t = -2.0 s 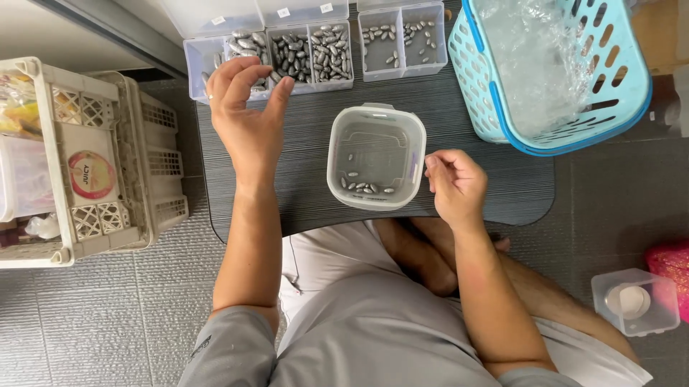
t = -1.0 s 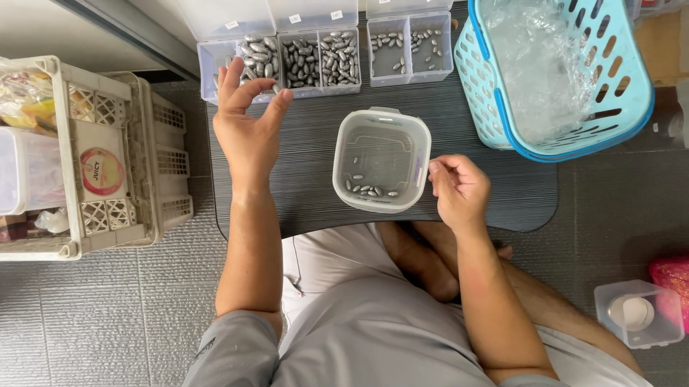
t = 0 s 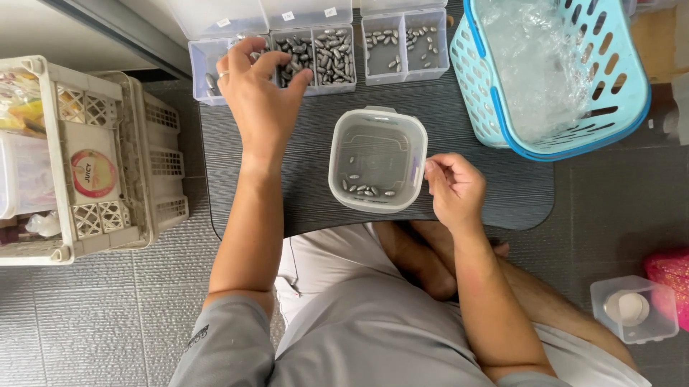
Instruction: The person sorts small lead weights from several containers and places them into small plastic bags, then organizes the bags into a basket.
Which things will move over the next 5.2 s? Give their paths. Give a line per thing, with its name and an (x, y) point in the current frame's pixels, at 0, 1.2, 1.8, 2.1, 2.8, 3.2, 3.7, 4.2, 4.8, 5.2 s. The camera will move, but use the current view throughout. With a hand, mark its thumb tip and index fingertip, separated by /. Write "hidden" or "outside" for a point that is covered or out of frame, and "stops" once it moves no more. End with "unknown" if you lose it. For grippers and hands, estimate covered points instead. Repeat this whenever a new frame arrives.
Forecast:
left hand: (310, 74)/(290, 62) (347, 183)/(334, 140) (346, 183)/(338, 143) (347, 183)/(338, 145) (347, 178)/(338, 141) (345, 173)/(340, 139) (381, 202)/(357, 152) (385, 199)/(353, 167) (378, 199)/(346, 170) (378, 203)/(346, 173)
right hand: (427, 165)/(428, 164) (361, 165)/(358, 162) (418, 140)/(429, 126) (422, 139)/(431, 127) (415, 52)/(412, 42) (443, 89)/(426, 74) (439, 154)/(434, 133) (435, 163)/(445, 154) (367, 166)/(367, 163) (399, 133)/(402, 116)

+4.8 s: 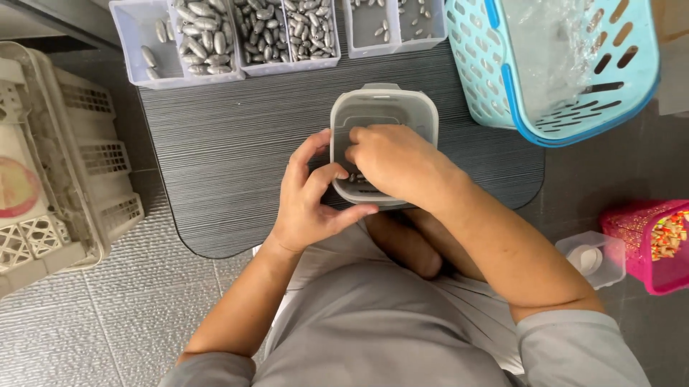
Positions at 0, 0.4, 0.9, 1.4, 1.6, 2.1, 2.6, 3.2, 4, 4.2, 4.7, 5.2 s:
square translucent plastic container: (383, 145) (382, 152) (382, 154) (386, 153) (385, 153) (384, 151) (385, 152) (388, 152) (385, 150) (383, 153) (387, 158) (387, 161)
oval lead weight: hidden hidden hidden hidden hidden hidden (416, 117) (361, 40) hidden hidden hidden hidden
oval lead weight: hidden hidden hidden hidden hidden hidden hidden hidden hidden (353, 142) (395, 113) (365, 88)
right hand: (360, 161)/(362, 158) (406, 130)/(408, 109) (412, 122)/(418, 99) (371, 62)/(372, 48) (375, 155)/(364, 157) (350, 173)/(364, 168) (424, 120)/(412, 113) (362, 57)/(364, 40) (349, 157)/(354, 157) (362, 146)/(357, 144) (406, 116)/(391, 110) (378, 92)/(366, 84)

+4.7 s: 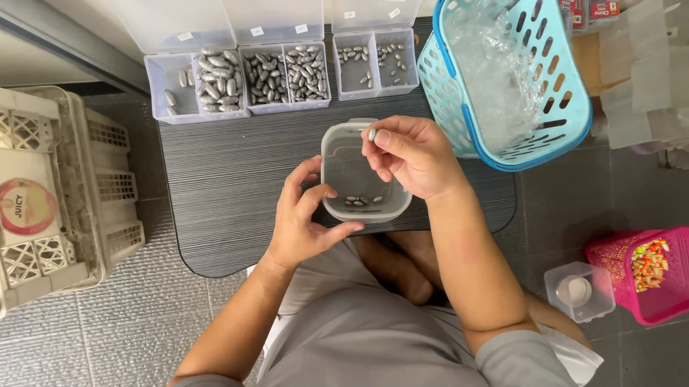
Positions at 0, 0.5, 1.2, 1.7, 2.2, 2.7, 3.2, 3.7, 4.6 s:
oval lead weight: (371, 134) (345, 113) (416, 133) (417, 137) (413, 92) (390, 59) hidden hidden hidden
right hand: (381, 137)/(368, 132) (355, 116)/(346, 110) (425, 135)/(410, 132) (425, 139)/(410, 134) (425, 94)/(408, 92) (401, 64)/(390, 61) (369, 188)/(370, 188) (345, 193)/(357, 195) (432, 142)/(424, 142)

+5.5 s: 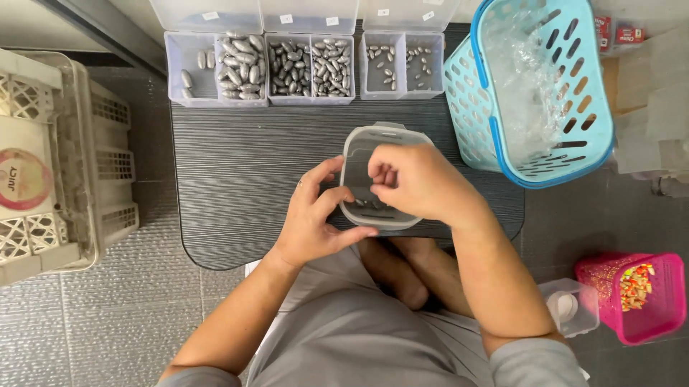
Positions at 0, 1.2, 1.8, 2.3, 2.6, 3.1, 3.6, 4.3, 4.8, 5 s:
oval lead weight: hidden hidden hidden hidden hidden hidden (367, 185) (367, 185) (383, 174) (390, 170)
right hand: (380, 190)/(379, 181) (388, 184)/(379, 182) (365, 203)/(365, 202) (363, 201)/(362, 200) (354, 197)/(362, 202) (350, 200)/(365, 199) (427, 158)/(418, 151) (466, 78)/(444, 70) (358, 180)/(370, 179) (361, 182)/(370, 187)

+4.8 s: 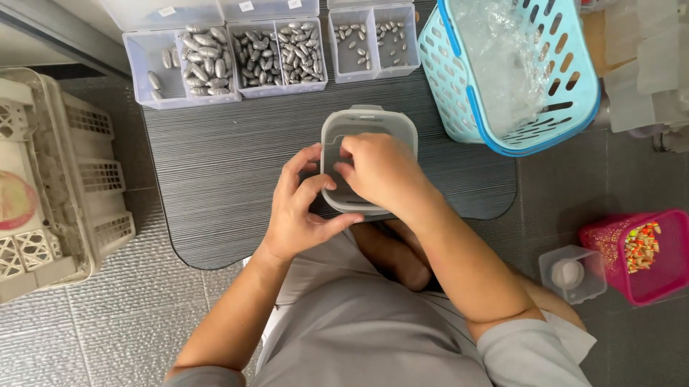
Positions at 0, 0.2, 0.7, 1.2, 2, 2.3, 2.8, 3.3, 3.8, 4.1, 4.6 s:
oval lead weight: (355, 155) (361, 149) (377, 136) (381, 136) (378, 133) (376, 138) (363, 132) hidden hidden hidden hidden
right hand: (339, 165)/(351, 162) (344, 167)/(353, 171) (382, 137)/(379, 116) (386, 140)/(387, 117) (386, 137)/(388, 128) (377, 145)/(390, 128) (368, 131)/(372, 122) (370, 139)/(370, 144) (347, 137)/(351, 139) (338, 101)/(332, 90) (373, 185)/(376, 188)

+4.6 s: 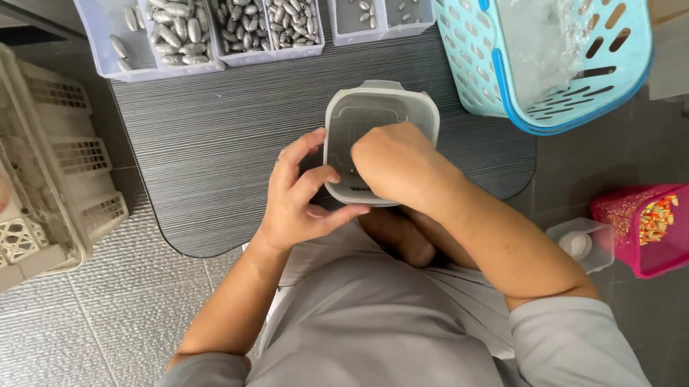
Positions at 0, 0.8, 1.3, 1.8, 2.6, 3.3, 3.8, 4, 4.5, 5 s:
square translucent plastic container: (380, 144) (376, 146) (378, 146) (377, 148) (370, 150) (373, 150) (377, 146) (394, 169) (611, 131) (559, 113)
oval lead weight: (382, 175) (382, 175) (382, 175) (371, 162) (349, 137) (322, 51) hidden hidden hidden hidden
left hand: (372, 203)/(334, 179) (369, 205)/(332, 176) (367, 206)/(335, 172) (369, 207)/(332, 179) (366, 209)/(329, 175) (364, 210)/(333, 173) (366, 209)/(331, 175) (371, 225)/(351, 202) (380, 228)/(386, 208) (413, 227)/(428, 208)
right hand: (376, 167)/(379, 171) (360, 165)/(367, 160) (337, 99)/(338, 94) (380, 160)/(379, 161) (355, 144)/(352, 127) (333, 57)/(336, 37) (420, 171)/(451, 130) (429, 190)/(438, 142) (605, 168)/(612, 147) (554, 142)/(551, 131)

